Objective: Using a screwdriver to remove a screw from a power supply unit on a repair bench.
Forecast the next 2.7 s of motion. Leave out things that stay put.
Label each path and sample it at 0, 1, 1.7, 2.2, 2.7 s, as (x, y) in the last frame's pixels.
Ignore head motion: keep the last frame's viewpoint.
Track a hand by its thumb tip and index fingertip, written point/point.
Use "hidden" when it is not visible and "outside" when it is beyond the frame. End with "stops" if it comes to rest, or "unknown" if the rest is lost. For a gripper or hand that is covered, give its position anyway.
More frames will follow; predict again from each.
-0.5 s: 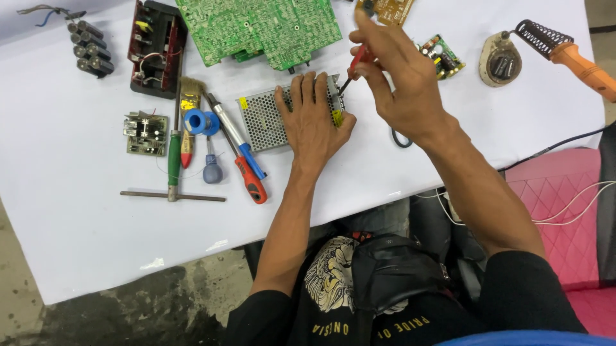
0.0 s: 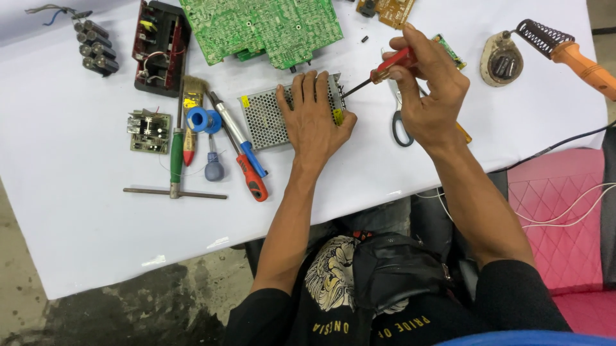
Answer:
red-handled screwdriver with dark shaft: (382, 71) (373, 75) (381, 66) (376, 73) (369, 72)
right hand: (396, 62)/(410, 30) (366, 74)/(372, 49) (382, 63)/(393, 32) (367, 73)/(377, 52) (357, 73)/(365, 49)

